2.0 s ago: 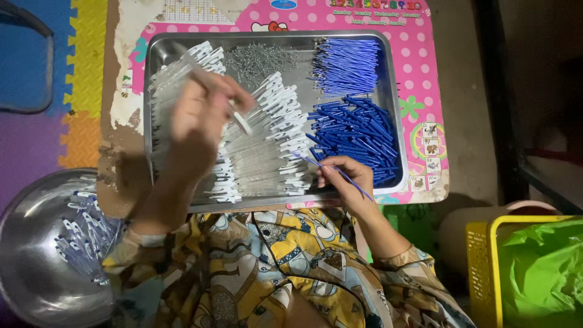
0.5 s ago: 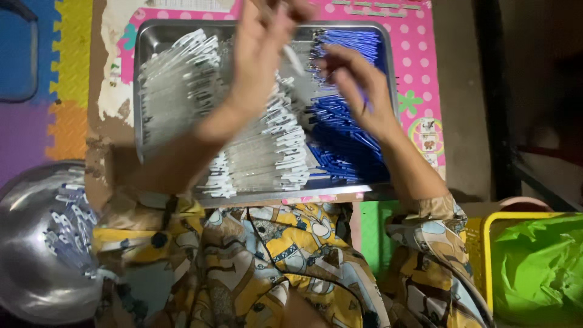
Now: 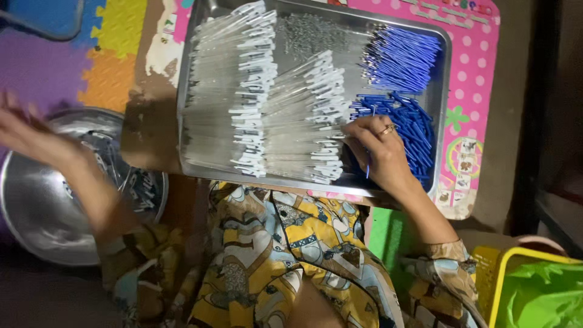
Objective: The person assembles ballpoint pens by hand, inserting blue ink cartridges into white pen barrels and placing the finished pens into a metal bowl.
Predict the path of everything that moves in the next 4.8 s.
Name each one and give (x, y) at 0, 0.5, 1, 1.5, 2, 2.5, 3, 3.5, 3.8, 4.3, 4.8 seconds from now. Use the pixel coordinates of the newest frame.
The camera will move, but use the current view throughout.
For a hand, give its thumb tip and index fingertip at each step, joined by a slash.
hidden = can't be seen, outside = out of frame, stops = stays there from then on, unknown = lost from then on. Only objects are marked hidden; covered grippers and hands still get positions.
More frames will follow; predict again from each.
clear pen barrel with white clip: (336, 36) (309, 44) (302, 58) (313, 60) (313, 60) hidden hidden hidden hidden hidden hidden
blue ink cartridge: (368, 164) (357, 59) (330, 59) (356, 108) (392, 178) (416, 186) (384, 166) (388, 177) (369, 195) (366, 188) (363, 166)
clear and white ballpoint pen: hidden hidden hidden outside (351, 174) (327, 169) (315, 159) (301, 165) (304, 173) (312, 173) (313, 182)
blue pen plunger: hidden hidden hidden hidden (373, 152) (335, 129) (328, 134) (308, 129) (315, 139) (317, 143) (324, 148)
left hand: outside (131, 185)/(121, 178) (128, 186)/(124, 181) (29, 173)/(6, 179) (330, 197)/(342, 185) (321, 178)/(334, 149) (305, 163)/(322, 147) (291, 166)/(321, 157) (295, 179)/(321, 155) (306, 191)/(317, 158) (312, 201)/(316, 159)
right hand: (348, 134)/(346, 128) (345, 42)/(341, 31) (335, 47)/(315, 38) (374, 18)/(363, 14) (357, 175)/(352, 160) (435, 173)/(382, 181) (362, 167)/(369, 164) (347, 178)/(365, 176) (328, 187)/(343, 187) (321, 182)/(341, 182) (328, 178)/(349, 171)

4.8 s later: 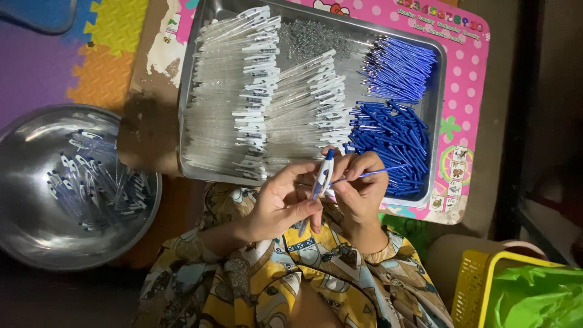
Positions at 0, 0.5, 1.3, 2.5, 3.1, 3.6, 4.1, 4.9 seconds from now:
steel tray of pen parts: (312, 96) (312, 96) (312, 96) (310, 73) stops
blue ink cartridge: (369, 174) (367, 180) (481, 191) (434, 116) (406, 175) (395, 202) (389, 181) (380, 164)
clear and white ballpoint pen: (319, 189) (317, 191) (68, 127) (166, 87) (315, 159) (326, 177) (331, 183) (333, 181)
blue pen plunger: (330, 155) (325, 163) hidden hidden (332, 120) (342, 145) (346, 150) (345, 142)
left hand: (318, 207)/(322, 166) (317, 207)/(321, 177) (96, 125)/(87, 121) (176, 91)/(165, 101) (306, 163)/(330, 149) (317, 190)/(341, 159) (328, 203)/(337, 161) (334, 194)/(342, 162)
right hand: (335, 185)/(354, 178) (328, 189)/(347, 185) (479, 173)/(480, 161) (430, 125)/(424, 137) (374, 177)/(382, 175) (347, 191)/(363, 194) (343, 184)/(364, 182) (346, 173)/(364, 170)

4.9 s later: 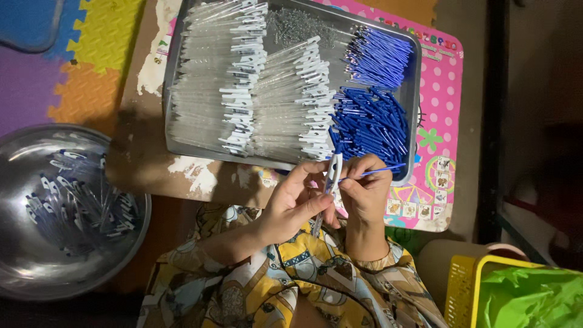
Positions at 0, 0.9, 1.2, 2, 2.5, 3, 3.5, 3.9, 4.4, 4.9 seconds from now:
blue ink cartridge: (372, 172) (374, 175) (373, 190) (379, 152) (430, 159) (411, 159) (360, 168) (331, 180) (342, 167) (354, 167)
clear and white ballpoint pen: (328, 190) (325, 191) (322, 177) (316, 173) (313, 191) (295, 181) (307, 176) (281, 135) (260, 111) (251, 105)
blue pen plunger: (338, 151) (337, 153) (328, 143) (335, 143) (373, 151) hidden hidden hidden hidden hidden
blue ink cartridge: hidden hidden hidden hidden hidden hidden (301, 182) (299, 159) (297, 134) (303, 132)
left hand: (329, 203)/(335, 171) (328, 203)/(330, 174) (323, 195)/(325, 168) (315, 162)/(324, 182) (317, 182)/(329, 196) (295, 178)/(307, 175) (300, 171)/(321, 161) (285, 137)/(289, 133) (230, 95)/(245, 94) (220, 92)/(229, 87)
right hand: (339, 181)/(356, 178) (336, 181)/(354, 181) (325, 181)/(340, 185) (338, 126)/(338, 139) (393, 134)/(381, 138) (399, 139)/(399, 135) (331, 155)/(327, 151) (303, 166)/(300, 162) (312, 145)/(314, 139) (323, 146)/(325, 142)

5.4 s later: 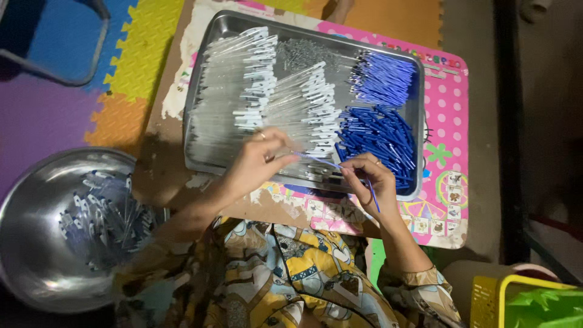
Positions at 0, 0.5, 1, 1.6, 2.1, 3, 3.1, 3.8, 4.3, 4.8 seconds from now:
blue ink cartridge: (373, 193) (420, 114) (411, 99) (342, 205) (347, 214) (355, 217) (358, 193) (287, 76) (279, 62) (289, 61)
clear and white ballpoint pen: (278, 150) (314, 52) (308, 33) (281, 168) (286, 186) (289, 201) (296, 175) (246, 56) (242, 45) (238, 43)
left hand: (297, 160)/(294, 148) (305, 65)/(308, 66) (305, 40)/(305, 44) (271, 167)/(272, 154) (262, 192)/(253, 177) (277, 202)/(276, 193) (261, 187)/(262, 178) (105, 207)/(92, 206) (136, 218)/(132, 228) (85, 206)/(85, 210)
right hand: (341, 170)/(341, 166) (420, 95)/(413, 91) (405, 84)/(407, 79) (305, 181)/(306, 169) (310, 189)/(315, 183) (320, 207)/(316, 202) (331, 168)/(333, 164) (270, 61)/(270, 57) (266, 46)/(266, 45) (269, 42)/(271, 45)

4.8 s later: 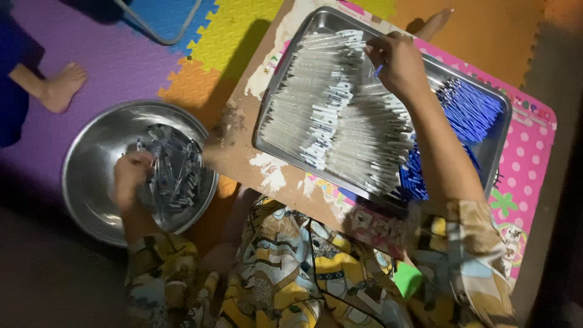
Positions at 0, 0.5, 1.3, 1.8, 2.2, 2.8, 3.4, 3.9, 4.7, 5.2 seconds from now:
steel tray of pen parts: (381, 123) (381, 123) (385, 124) (393, 115) (391, 112) (381, 111) (255, 10) outside outside outside
blue ink cartridge: (379, 68) (306, 194) (491, 212) (498, 206) (493, 207) (504, 158) hidden hidden hidden hidden
clear and white ballpoint pen: (146, 164) (118, 45) (254, 112) (251, 89) (252, 89) (232, 92) (87, 35) (86, 2) outside outside
left hand: (151, 156)/(149, 159) (100, 64)/(105, 71) (260, 129)/(264, 126) (262, 109)/(265, 117) (258, 109)/(263, 111) (244, 107)/(251, 113) (110, 42)/(127, 53) (105, 9)/(118, 19) outside/(104, 3) outside/(111, 2)
right hand: (367, 46)/(366, 49) (276, 157)/(247, 150) (504, 150)/(499, 156) (513, 138)/(505, 148) (507, 135)/(503, 149) (489, 136)/(489, 144) (374, 2)/(379, 11) outside outside outside

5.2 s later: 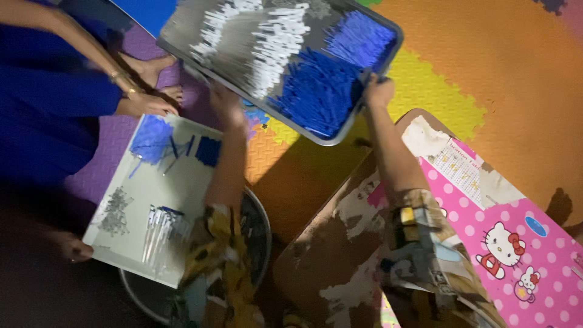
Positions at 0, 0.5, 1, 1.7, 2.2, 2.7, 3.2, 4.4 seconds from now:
steel tray of pen parts: (282, 50) (230, 20) (229, 47) (238, 63) hidden hidden hidden hidden
white plastic tray of pen parts: (162, 196) (162, 196) (162, 196) (210, 186) (307, 212) (456, 300) outside outside
blue ink cartridge: hidden hidden hidden (281, 186) (401, 235) outside outside outside
clear and white ballpoint pen: (199, 77) (229, 95) (188, 119) (130, 153) (204, 149) (393, 183) (526, 247) (442, 320)
left hand: (221, 81)/(225, 79) (243, 95)/(238, 98) (199, 67)/(204, 63) (137, 165)/(140, 165) (210, 168)/(216, 169) (383, 192)/(376, 202) (509, 246)/(496, 245) outside
right hand: (372, 73)/(375, 80) (331, 60)/(334, 60) (327, 136)/(323, 130) (267, 189)/(267, 185) (371, 231)/(368, 219) outside outside outside

